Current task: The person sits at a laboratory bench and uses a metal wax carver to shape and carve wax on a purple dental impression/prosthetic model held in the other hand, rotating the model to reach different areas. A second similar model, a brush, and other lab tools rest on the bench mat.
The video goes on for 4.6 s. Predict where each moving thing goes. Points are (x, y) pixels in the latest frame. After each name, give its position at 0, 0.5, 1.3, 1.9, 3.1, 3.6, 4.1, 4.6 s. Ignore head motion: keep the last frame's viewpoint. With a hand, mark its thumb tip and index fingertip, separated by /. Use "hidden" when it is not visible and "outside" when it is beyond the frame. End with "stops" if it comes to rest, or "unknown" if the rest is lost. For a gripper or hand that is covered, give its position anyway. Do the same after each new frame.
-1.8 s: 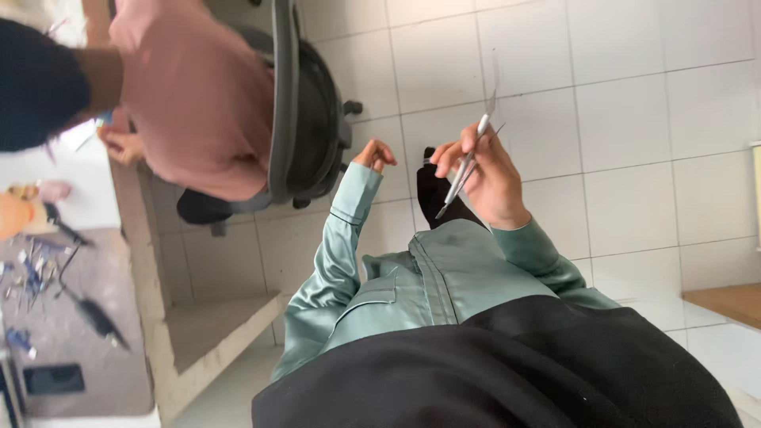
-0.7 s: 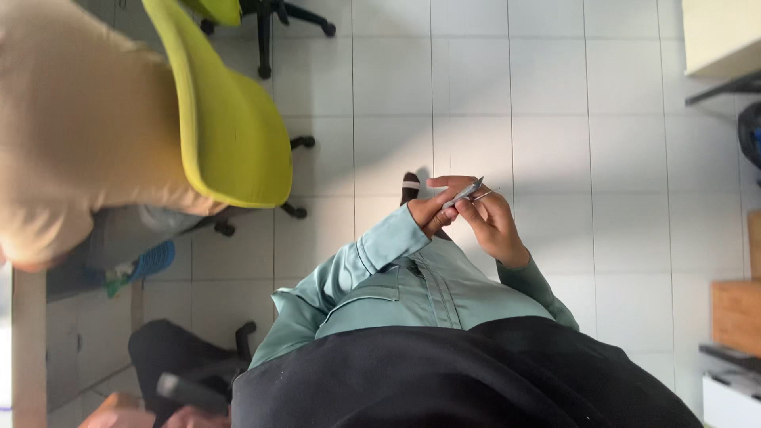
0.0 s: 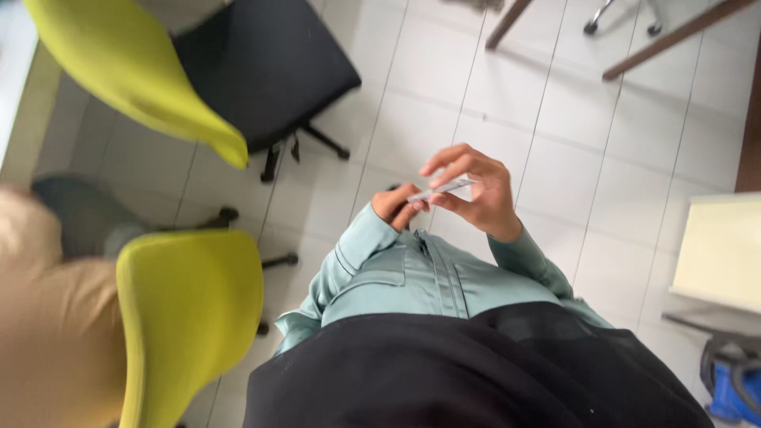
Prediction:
silver craft knife: (440, 190) outside outside outside outside outside outside outside
thin metal wax carver: (435, 191) outside outside outside (45, 27) (24, 8) stops
left hand: (420, 205)/(423, 207) outside outside outside (53, 33)/(36, 27) (34, 16)/(20, 9) outside outside
right hand: (429, 199)/(437, 183) outside outside outside outside outside outside outside

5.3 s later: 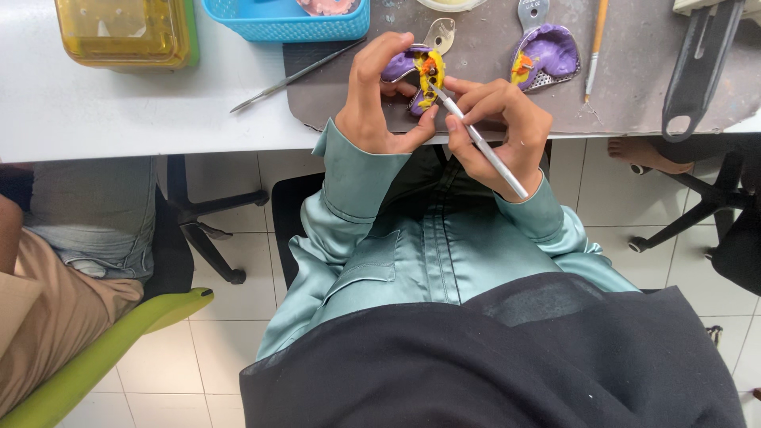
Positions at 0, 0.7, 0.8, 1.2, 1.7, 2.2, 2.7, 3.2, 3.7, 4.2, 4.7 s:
left hand: (437, 108)/(401, 41) (444, 111)/(404, 57) (445, 115)/(402, 51) (443, 118)/(399, 35) (439, 118)/(407, 47) (437, 115)/(409, 49) (438, 115)/(408, 47) (436, 115)/(410, 52) (437, 113)/(419, 57) stops

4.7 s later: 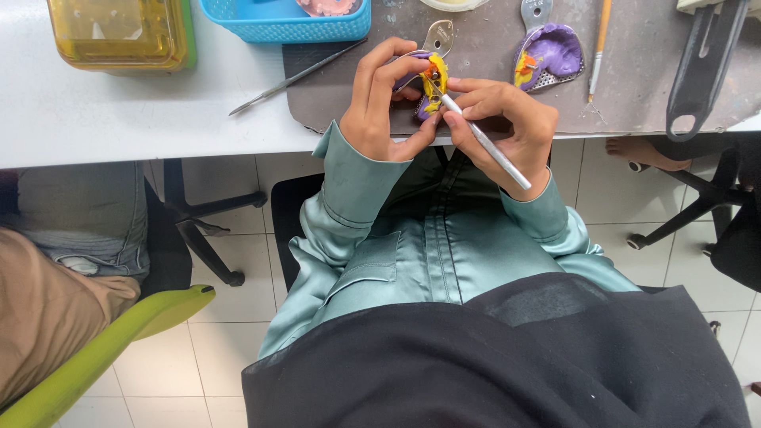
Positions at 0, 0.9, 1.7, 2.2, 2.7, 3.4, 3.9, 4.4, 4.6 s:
silver craft knife: (479, 136) (480, 134) (481, 140) (485, 141) (482, 136) (481, 138) (481, 140) (498, 148) (500, 161)
left hand: (437, 114)/(421, 61) (439, 113)/(426, 68) (441, 112)/(417, 70) (440, 113)/(416, 71) (437, 113)/(415, 68) (440, 112)/(412, 66) (438, 115)/(411, 68) (450, 116)/(409, 59) (451, 136)/(440, 101)
right hand: (449, 114)/(468, 112) (449, 114)/(468, 110) (450, 118)/(467, 114) (451, 119)/(470, 116) (452, 114)/(470, 112) (450, 117)/(469, 113) (448, 122)/(466, 112) (466, 129)/(486, 123) (463, 145)/(484, 138)

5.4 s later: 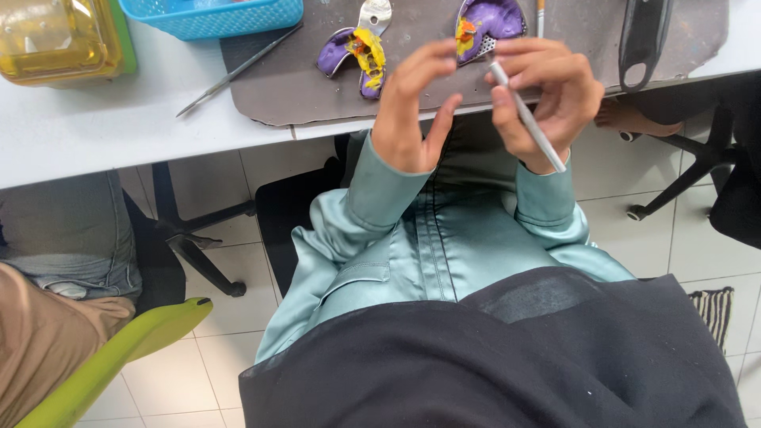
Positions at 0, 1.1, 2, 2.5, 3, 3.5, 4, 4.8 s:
silver craft knife: (523, 111) (497, 110) (498, 108) (497, 106) (498, 107) (504, 109) (507, 110) (527, 78)
left hand: (454, 99)/(444, 63) (453, 68)/(436, 24) (454, 68)/(441, 25) (454, 67)/(444, 25) (454, 65)/(445, 26) (454, 64)/(454, 31) (449, 37)/(442, 35) (461, 74)/(430, 9)
right hand: (496, 85)/(522, 75) (472, 82)/(495, 88) (474, 83)/(495, 87) (475, 81)/(496, 87) (474, 84)/(494, 87) (481, 81)/(501, 87) (483, 83)/(503, 87) (510, 50)/(533, 50)

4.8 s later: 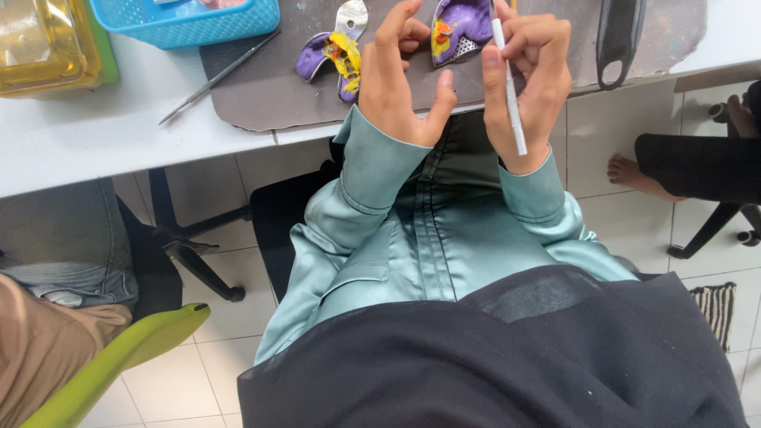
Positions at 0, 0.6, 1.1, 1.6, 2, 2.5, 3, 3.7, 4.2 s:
silver craft knife: (508, 77) (495, 95) (518, 74) (529, 78) (546, 71) (541, 71) (538, 83) (529, 92) (527, 90)
full-palate purple dental impression tray: (461, 27) (432, 48) (424, 53) (424, 51) (414, 38) (420, 41) (427, 43) stops
left hand: (442, 76)/(406, 12) (452, 79)/(392, 1) (444, 88)/(389, 5) (458, 88)/(393, 7) (428, 76)/(384, 10) (448, 79)/(385, 9) (428, 81)/(409, 15) (423, 82)/(416, 21) (423, 82)/(419, 20)
right hand: (490, 50)/(513, 49) (468, 78)/(491, 64) (489, 57)/(492, 44) (505, 62)/(519, 42) (506, 60)/(519, 45) (500, 64)/(515, 48) (491, 70)/(511, 64) (481, 75)/(500, 74) (481, 73)/(499, 70)

